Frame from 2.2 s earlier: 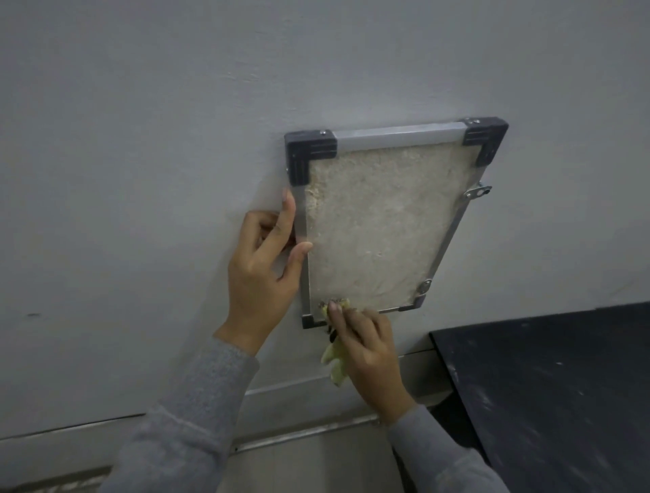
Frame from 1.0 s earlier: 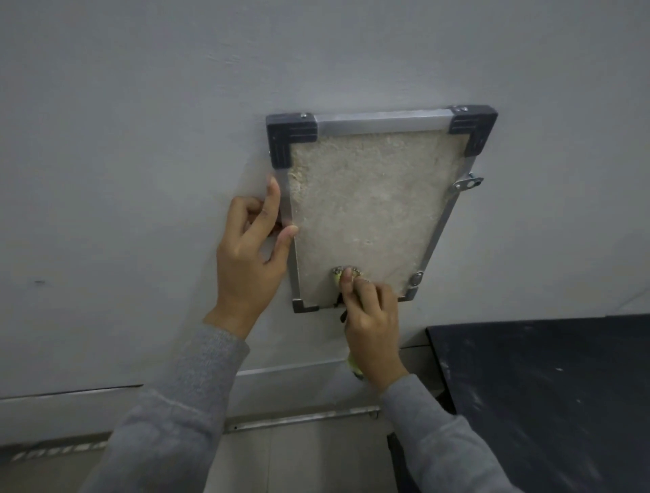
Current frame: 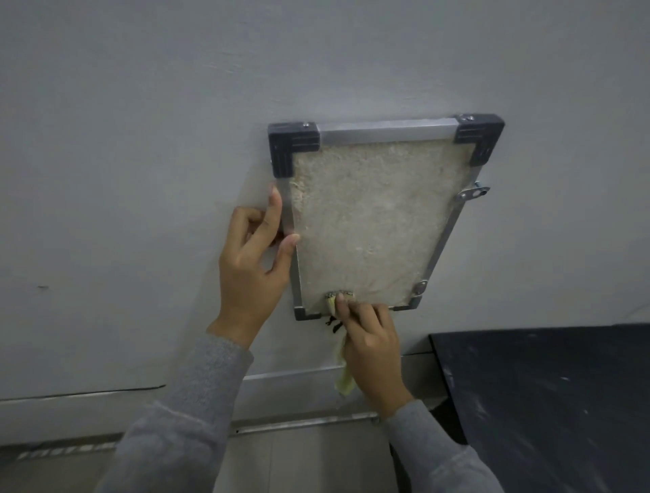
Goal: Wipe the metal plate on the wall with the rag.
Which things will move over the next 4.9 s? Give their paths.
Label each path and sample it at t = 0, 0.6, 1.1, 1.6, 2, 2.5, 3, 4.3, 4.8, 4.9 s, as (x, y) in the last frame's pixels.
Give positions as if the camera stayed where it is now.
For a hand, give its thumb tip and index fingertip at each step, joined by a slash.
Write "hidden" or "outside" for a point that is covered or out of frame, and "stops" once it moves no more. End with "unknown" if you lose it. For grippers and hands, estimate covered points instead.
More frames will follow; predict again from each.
yellow-green rag: (341, 349) (337, 304) (347, 390) (358, 360) (353, 349) (366, 306) (408, 360) (359, 349) (344, 358) (360, 362)
right hand: (355, 311)/(344, 293) (349, 311)/(345, 290) (345, 311)/(340, 287) (375, 293)/(379, 275) (375, 323)/(376, 297) (372, 319)/(371, 294) (373, 313)/(376, 290) (380, 309)/(403, 292) (380, 313)/(401, 295) (400, 309)/(424, 295)

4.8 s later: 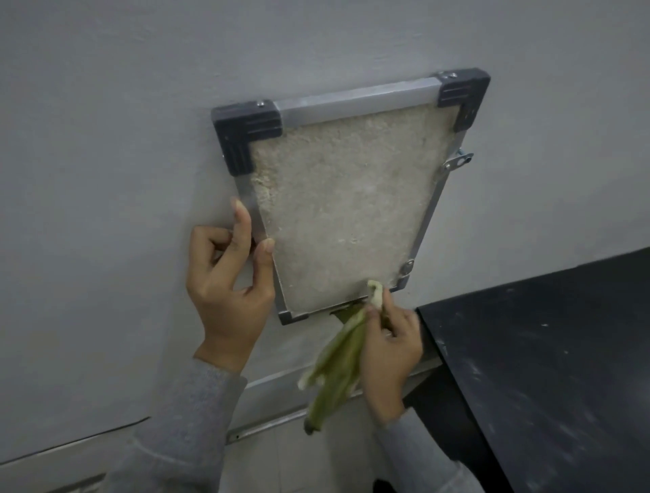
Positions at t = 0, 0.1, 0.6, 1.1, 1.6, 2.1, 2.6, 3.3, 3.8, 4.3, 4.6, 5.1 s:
yellow-green rag: (340, 358) (358, 359) (324, 366) (351, 284) (344, 361) (343, 319) (366, 361) (390, 375) (395, 349) (412, 306) (393, 276) (396, 362)
left hand: (264, 232)/(233, 200) (264, 232)/(233, 200) (262, 230)/(232, 200) (262, 233)/(235, 200) (264, 235)/(237, 203) (262, 228)/(230, 196) (259, 265)/(230, 233) (387, 348)/(376, 315) (392, 307)/(383, 274) (413, 281)/(412, 260) (388, 288)/(388, 271) (387, 300)/(387, 291)
right hand: (370, 303)/(390, 281) (390, 295)/(413, 277) (336, 316)/(331, 296) (354, 283)/(361, 258) (355, 332)/(355, 301) (356, 303)/(354, 277) (371, 330)/(371, 303) (385, 321)/(382, 311) (486, 104)/(507, 59) (479, 98)/(488, 58) (472, 105)/(478, 64) (476, 113)/(480, 60)

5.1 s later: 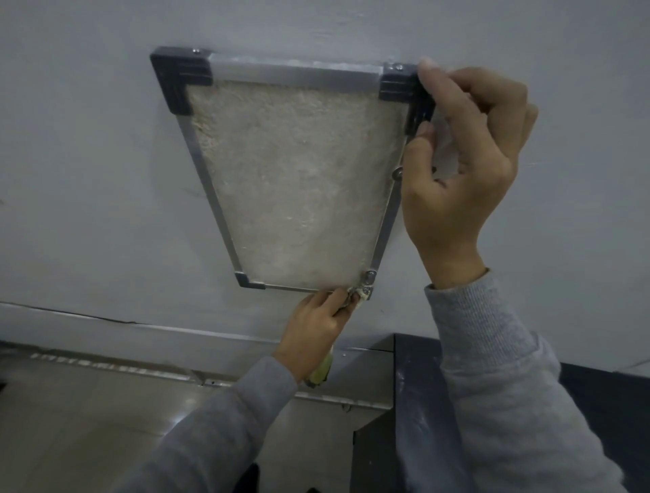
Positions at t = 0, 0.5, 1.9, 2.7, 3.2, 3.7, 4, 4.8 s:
yellow-green rag: (323, 364) (341, 346) (310, 363) (281, 293) (322, 343) (274, 359) (293, 376) (301, 347)
left hand: (340, 302)/(347, 296) (340, 305)/(353, 286) (297, 322)/(314, 282) (256, 336)/(280, 284) (284, 321)/(318, 276) (249, 335)/(287, 291) (303, 326)/(323, 309) (307, 315)/(338, 301)
right hand: (436, 121)/(442, 60) (440, 104)/(446, 61) (446, 125)/(443, 66) (445, 128)/(442, 64) (444, 131)/(442, 63) stops

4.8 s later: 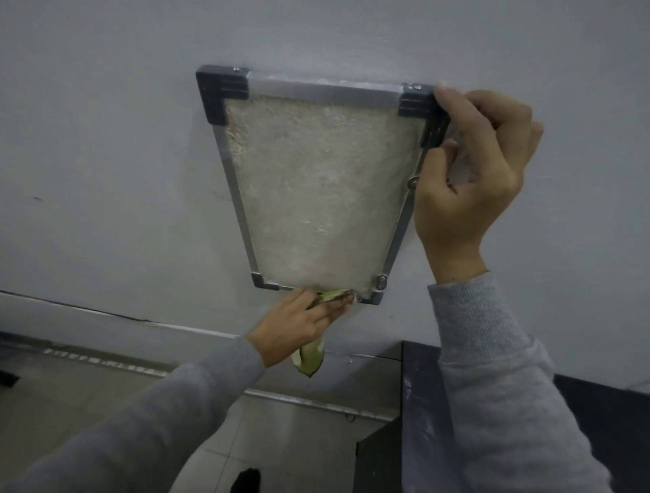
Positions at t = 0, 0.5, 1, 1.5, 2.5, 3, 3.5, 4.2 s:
yellow-green rag: (311, 348) (288, 298) (297, 351) (276, 354) (332, 351) (270, 296) (355, 341) (330, 365)
left hand: (318, 317)/(348, 304) (275, 323)/(303, 297) (287, 323)/(311, 299) (250, 336)/(277, 298) (307, 325)/(331, 297) (259, 316)/(281, 301) (341, 333)/(364, 305) (323, 341)/(322, 304)
right hand: (449, 145)/(444, 86) (453, 147)/(448, 87) (453, 146)/(450, 85) (454, 149)/(452, 89) (451, 151)/(447, 89) (446, 149)/(442, 88) (449, 146)/(445, 85) (374, 321)/(369, 296)

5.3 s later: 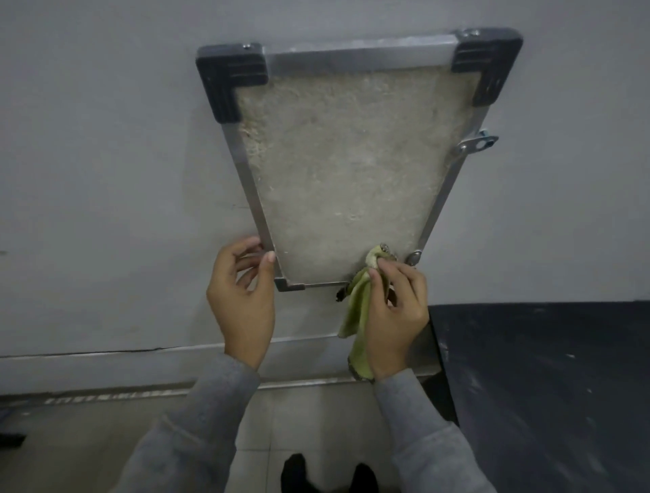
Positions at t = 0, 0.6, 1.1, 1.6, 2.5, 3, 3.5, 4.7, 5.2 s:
yellow-green rag: (360, 310) (312, 297) (349, 277) (351, 323) (388, 338) (271, 336) (413, 218) (310, 336) (271, 256)
left hand: (269, 252)/(258, 241) (263, 250)/(256, 245) (263, 248)/(256, 244) (261, 248)/(255, 245) (262, 248)/(255, 246) (261, 250)/(259, 244) (199, 100)/(158, 43) (200, 82)/(179, 23) (199, 83)/(181, 27)
right hand: (372, 270)/(381, 258) (320, 294)/(322, 281) (351, 269)/(360, 257) (397, 272)/(405, 255) (368, 287)/(378, 271) (301, 300)/(291, 289) (438, 202)/(469, 171) (294, 272)/(291, 266) (332, 145)/(334, 105)

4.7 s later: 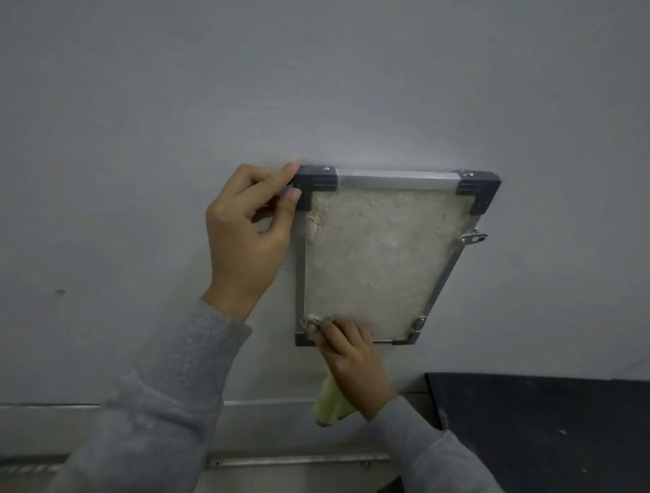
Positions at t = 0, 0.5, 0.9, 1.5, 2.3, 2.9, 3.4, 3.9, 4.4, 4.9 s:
yellow-green rag: (331, 391) (322, 313) (345, 355) (376, 305) (367, 391) (406, 322) (384, 381) (376, 373) (391, 377) (296, 404)
right hand: (321, 329)/(316, 323) (376, 233)/(381, 208) (335, 313)/(332, 299) (413, 224)/(421, 201) (365, 346)/(355, 336) (425, 252)/(427, 235) (392, 343)/(388, 328) (322, 349)/(312, 339) (363, 358)/(373, 335) (338, 357)/(340, 339)

